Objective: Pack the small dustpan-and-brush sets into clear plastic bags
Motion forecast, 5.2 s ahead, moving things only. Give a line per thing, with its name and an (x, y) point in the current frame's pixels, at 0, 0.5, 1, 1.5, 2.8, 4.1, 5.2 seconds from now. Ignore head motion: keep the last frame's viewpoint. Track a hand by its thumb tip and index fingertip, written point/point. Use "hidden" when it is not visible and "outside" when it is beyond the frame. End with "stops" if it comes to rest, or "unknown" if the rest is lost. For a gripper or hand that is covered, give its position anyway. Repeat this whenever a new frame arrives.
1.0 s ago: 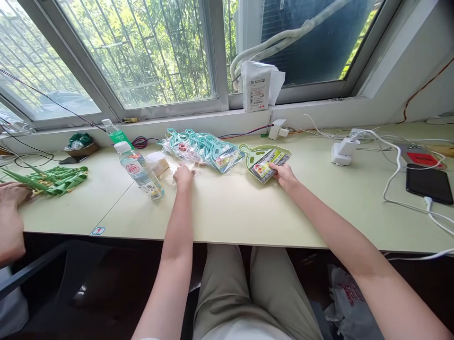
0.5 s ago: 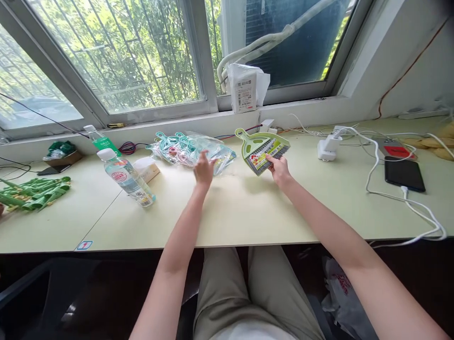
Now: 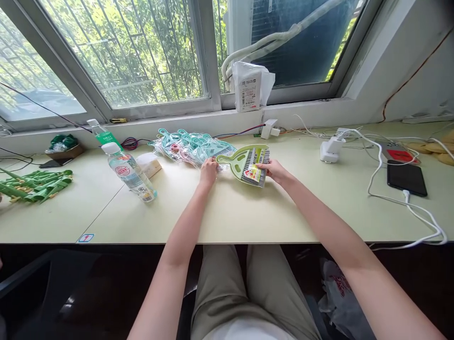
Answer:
green dustpan-and-brush set: (248, 165) (252, 168) (242, 167) (247, 155) (254, 156) (244, 159) (250, 160)
clear plastic bag: (221, 165) (216, 166) (227, 159) (243, 146) (249, 153) (244, 160) (250, 162)
left hand: (218, 168)/(221, 168) (216, 165)/(218, 165) (229, 159)/(232, 159) (236, 156)/(230, 154) (250, 172)/(248, 174) (235, 164)/(232, 161) (235, 162)/(233, 157)
right hand: (255, 166)/(256, 162) (258, 169)/(260, 165) (245, 168)/(248, 164) (252, 161)/(255, 160) (251, 163)/(255, 163) (251, 158)/(250, 161) (265, 154)/(268, 149)

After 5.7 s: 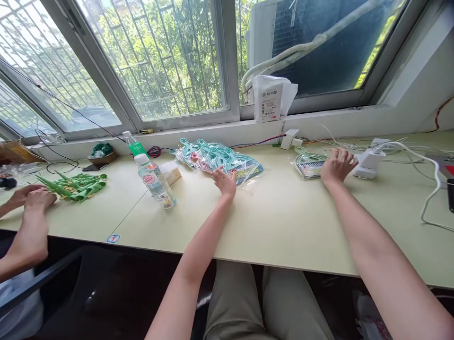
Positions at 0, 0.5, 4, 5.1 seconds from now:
teal dustpan: (245, 169) (246, 173) (234, 201) (263, 201)
teal hand brush: (244, 168) (245, 172) (302, 176) (291, 189)
colourful label card: (247, 174) (246, 176) (341, 218) (341, 218)
clear plastic bag: (245, 175) (246, 177) (202, 184) (202, 184)
left hand: (234, 173)/(223, 167) (234, 172)/(225, 169) (237, 182)/(239, 185) (255, 188)/(248, 195)
right hand: (329, 156)/(324, 147) (250, 187)/(243, 179) (285, 171)/(284, 177) (280, 177)/(286, 176)

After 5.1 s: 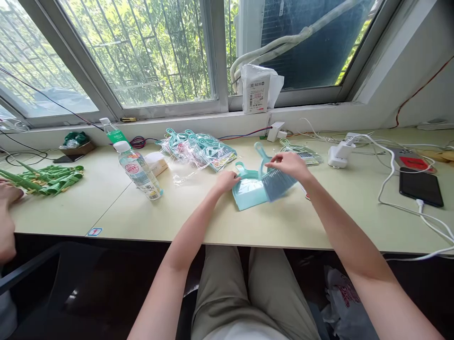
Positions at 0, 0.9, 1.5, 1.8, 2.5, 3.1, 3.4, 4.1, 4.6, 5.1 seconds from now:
teal dustpan: (249, 190) (263, 198) (260, 187) (248, 171) (247, 172) (250, 169) (251, 166) (251, 165) stops
teal hand brush: (274, 178) (263, 196) (260, 185) (247, 171) (246, 172) (248, 166) (248, 162) stops
colourful label card: (308, 196) (308, 196) (308, 196) (308, 196) (303, 189) (261, 177) (259, 173) (259, 169) (262, 171) (256, 169)
clear plastic bag: (187, 173) (187, 173) (187, 173) (187, 173) (187, 173) (187, 173) (187, 173) (178, 175) (229, 182) (224, 154)
left hand: (241, 178)/(235, 185) (246, 181)/(251, 185) (255, 175)/(256, 170) (243, 171)/(241, 162) (242, 171)/(240, 163) (251, 173)/(249, 165) (250, 175)/(244, 159) (190, 167)/(188, 161) (234, 173)/(234, 170) (228, 160)/(230, 157)
right hand: (264, 166)/(270, 166) (251, 184)/(257, 185) (256, 168)/(259, 172) (298, 178)/(293, 171) (289, 182)/(291, 177) (256, 171)/(261, 169) (258, 164)/(269, 156) (255, 170)/(257, 167) (265, 168)/(263, 164) (260, 168)/(261, 164)

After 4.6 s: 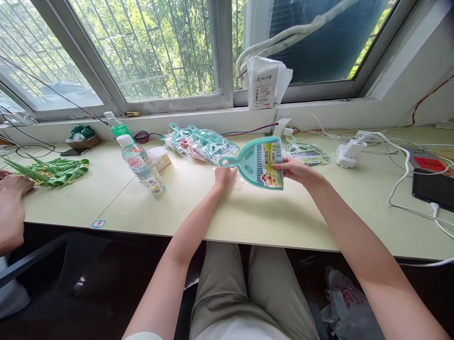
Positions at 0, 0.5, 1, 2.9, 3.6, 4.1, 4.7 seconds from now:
teal dustpan: (258, 163) (258, 160) (261, 152) (263, 146) (267, 149) (267, 150) (265, 156)
teal hand brush: (255, 162) (255, 159) (258, 150) (263, 147) (267, 149) (267, 150) (265, 155)
clear plastic bag: (233, 178) (228, 149) (252, 132) (265, 138) (270, 146) (270, 149) (266, 155)
left hand: (237, 170)/(238, 167) (232, 157)/(234, 153) (234, 146)/(226, 140) unknown
right hand: (269, 165)/(268, 161) (264, 165)/(266, 161) (262, 161)/(263, 158) (258, 164)/(263, 163) (262, 166)/(264, 165) (262, 165)/(266, 167) (270, 159)/(268, 165)

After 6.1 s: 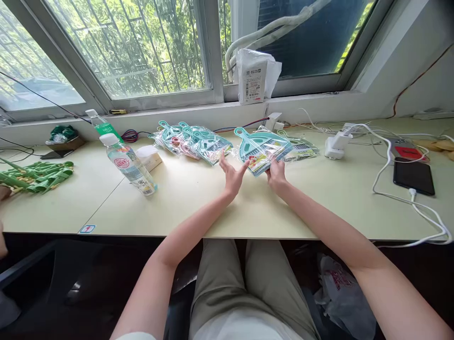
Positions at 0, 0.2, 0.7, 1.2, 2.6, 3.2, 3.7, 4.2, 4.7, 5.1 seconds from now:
teal dustpan: (261, 150) (260, 150) (236, 143) (252, 159) (248, 154) (308, 162) (289, 139) stops
teal hand brush: (259, 148) (258, 147) (234, 141) (251, 156) (248, 151) (307, 159) (288, 137) stops
colourful label card: (267, 159) (266, 157) (241, 149) (254, 167) (248, 159) (307, 166) (290, 142) stops
clear plastic bag: (260, 152) (260, 151) (238, 148) (252, 163) (248, 156) (308, 163) (289, 141) stops
teal dustpan: (214, 147) (214, 147) (214, 147) (214, 147) (214, 147) (214, 147) (214, 147) (211, 145) (230, 150) (248, 153)
teal hand brush: (213, 146) (213, 146) (213, 146) (213, 146) (213, 146) (213, 146) (213, 146) (210, 143) (230, 149) (247, 151)
colourful label card: (219, 152) (219, 152) (219, 152) (219, 152) (219, 152) (219, 152) (219, 152) (216, 148) (236, 156) (257, 163)
clear plastic bag: (215, 150) (215, 150) (215, 150) (215, 150) (215, 150) (215, 150) (215, 150) (212, 148) (234, 156) (242, 138)
left hand: (251, 161)/(236, 149) (255, 163)/(250, 158) (230, 156)/(224, 149) (244, 168)/(242, 157) (240, 162)/(228, 147) (251, 170)/(252, 168) (212, 156)/(215, 152) (200, 155)/(204, 156) (224, 159)/(223, 155) (226, 149)/(233, 154)
right hand: (268, 151)/(268, 154) (267, 148)/(265, 152) (266, 153)/(262, 148) (264, 154)/(266, 147) (257, 162)/(263, 142) (321, 169)/(318, 162) (273, 145)/(265, 137) (213, 159)/(212, 161) (247, 160)/(243, 170) (257, 156)/(261, 155)

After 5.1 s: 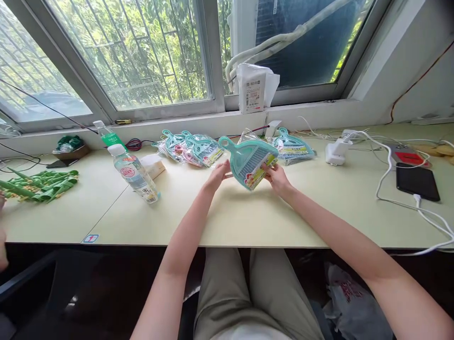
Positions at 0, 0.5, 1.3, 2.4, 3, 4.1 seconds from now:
teal dustpan: (251, 161) (254, 165) (247, 176) (230, 181) (231, 182) (249, 187)
teal hand brush: (250, 160) (252, 163) (247, 176) (275, 184) (276, 188) (249, 186)
colourful label card: (260, 171) (264, 171) (353, 187) stops
clear plastic bag: (245, 146) (215, 160) (177, 177) stops
right hand: (259, 163)/(263, 163) (264, 163)/(268, 163) (278, 164)/(279, 163) (271, 163)/(270, 158) (267, 176)/(271, 176) (243, 170)/(249, 170)

